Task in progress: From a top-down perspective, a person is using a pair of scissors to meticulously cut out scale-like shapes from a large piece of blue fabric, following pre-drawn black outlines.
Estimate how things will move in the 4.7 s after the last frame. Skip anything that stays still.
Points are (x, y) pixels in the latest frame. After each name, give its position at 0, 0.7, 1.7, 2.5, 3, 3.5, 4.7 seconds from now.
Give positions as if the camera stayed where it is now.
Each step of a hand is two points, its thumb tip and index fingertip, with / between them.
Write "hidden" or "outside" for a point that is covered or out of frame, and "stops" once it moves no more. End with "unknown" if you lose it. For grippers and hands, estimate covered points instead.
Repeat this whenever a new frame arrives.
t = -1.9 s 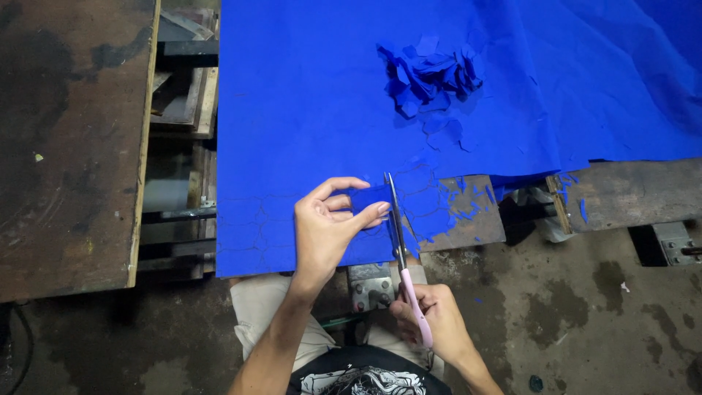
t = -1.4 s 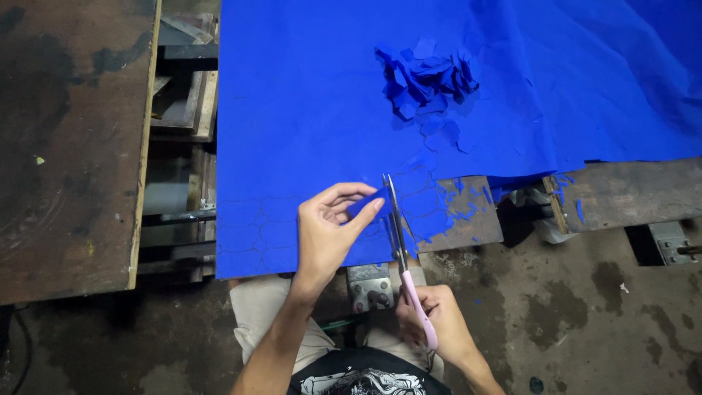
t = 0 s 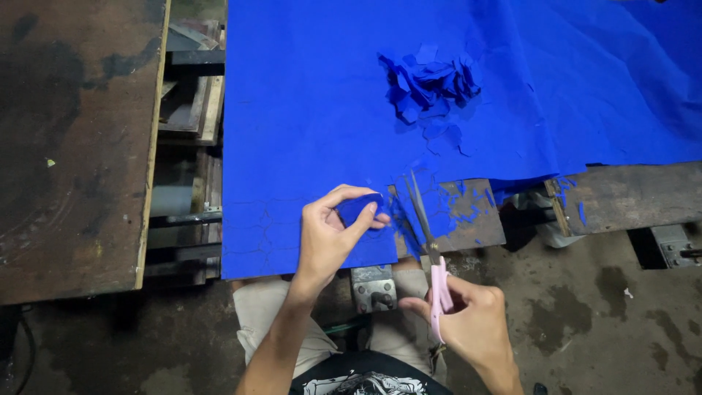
pink-handled scissors: (433, 255) (411, 261) (408, 263) (409, 260) (413, 265) (415, 265) (408, 264)
small blue fabric piece: (362, 206) (371, 200) (376, 207) (375, 206) (371, 201) (378, 189) (395, 205)
left hand: (376, 203)/(378, 196) (388, 210)/(385, 206) (391, 219)/(388, 213) (391, 218)/(386, 218) (386, 214)/(384, 208) (379, 207)/(366, 189) (391, 220)/(383, 211)
right hand: (400, 303)/(439, 313) (398, 312)/(415, 315) (394, 311)/(416, 318) (399, 302)/(412, 320) (399, 315)/(416, 321) (398, 311)/(410, 320) (393, 310)/(416, 317)

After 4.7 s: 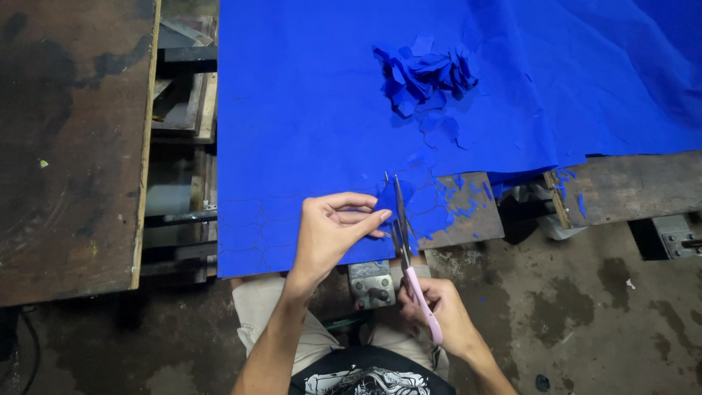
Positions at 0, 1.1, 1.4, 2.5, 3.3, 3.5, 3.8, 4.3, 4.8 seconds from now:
small blue fabric piece: (392, 200) (390, 200) (387, 201) (385, 204) (380, 205) (381, 208) stops
left hand: (388, 215)/(380, 206) (389, 218)/(379, 210) (388, 211)/(379, 205) (388, 214)/(378, 209) (384, 205)/(372, 214) (385, 208)/(367, 220) (386, 210)/(368, 223) stops

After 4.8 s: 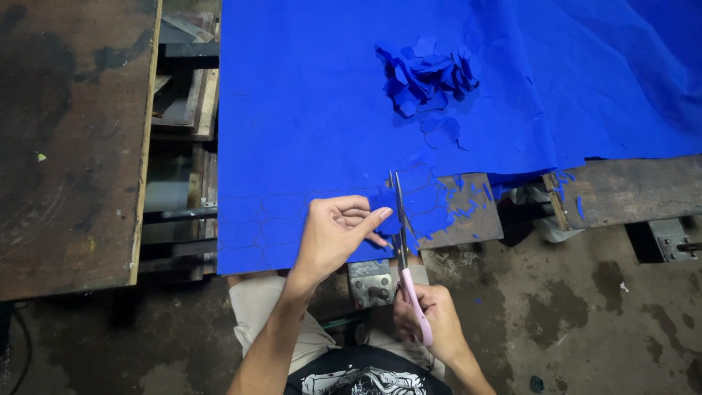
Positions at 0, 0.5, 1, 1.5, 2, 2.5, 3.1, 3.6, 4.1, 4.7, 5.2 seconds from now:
pink-handled scissors: (404, 259) (402, 260) (403, 261) (404, 259) (404, 260) (406, 259) (404, 258) (444, 250) (425, 259) (407, 261) (406, 260)
small blue fabric piece: (384, 213) (383, 215) (387, 220) (393, 222) (393, 223) (395, 225) (397, 227) (385, 217) (376, 210) (382, 217) (380, 218)
left hand: (389, 212)/(371, 226) (386, 208)/(376, 216) (389, 213)/(390, 214) (392, 215)/(393, 217) (392, 216)/(394, 216) (394, 220)/(396, 220) (397, 220)/(397, 228) (392, 216)/(378, 213) (391, 206)/(394, 208) (397, 214)/(393, 224) (397, 215)/(393, 227)
right hand: (392, 302)/(409, 319) (391, 303)/(408, 321) (392, 305)/(408, 320) (391, 302)/(405, 319) (388, 306)/(407, 321) (395, 308)/(407, 317) (392, 302)/(405, 317) (411, 296)/(445, 299) (409, 313)/(424, 308) (390, 312)/(412, 312) (388, 311)/(410, 311)

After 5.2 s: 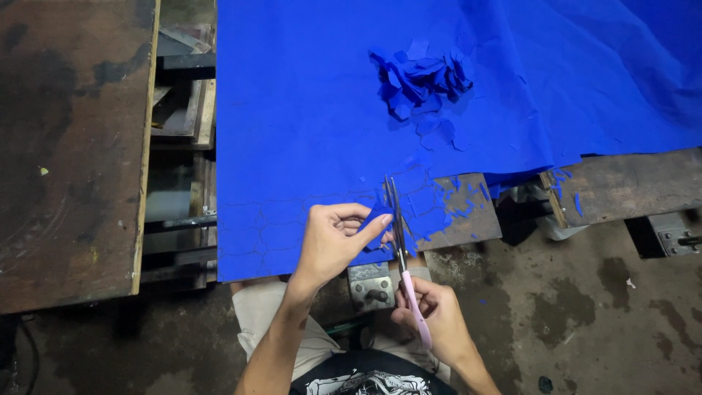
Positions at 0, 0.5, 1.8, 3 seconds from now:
pink-handled scissors: (403, 262) (402, 262) (436, 251) (425, 251)
left hand: (391, 217)/(388, 229) (390, 217)/(387, 229) (385, 215)/(378, 205) (384, 211)/(382, 198)
right hand: (386, 313)/(408, 313) (386, 310)/(406, 314) (400, 301)/(440, 305) (398, 293)/(409, 273)

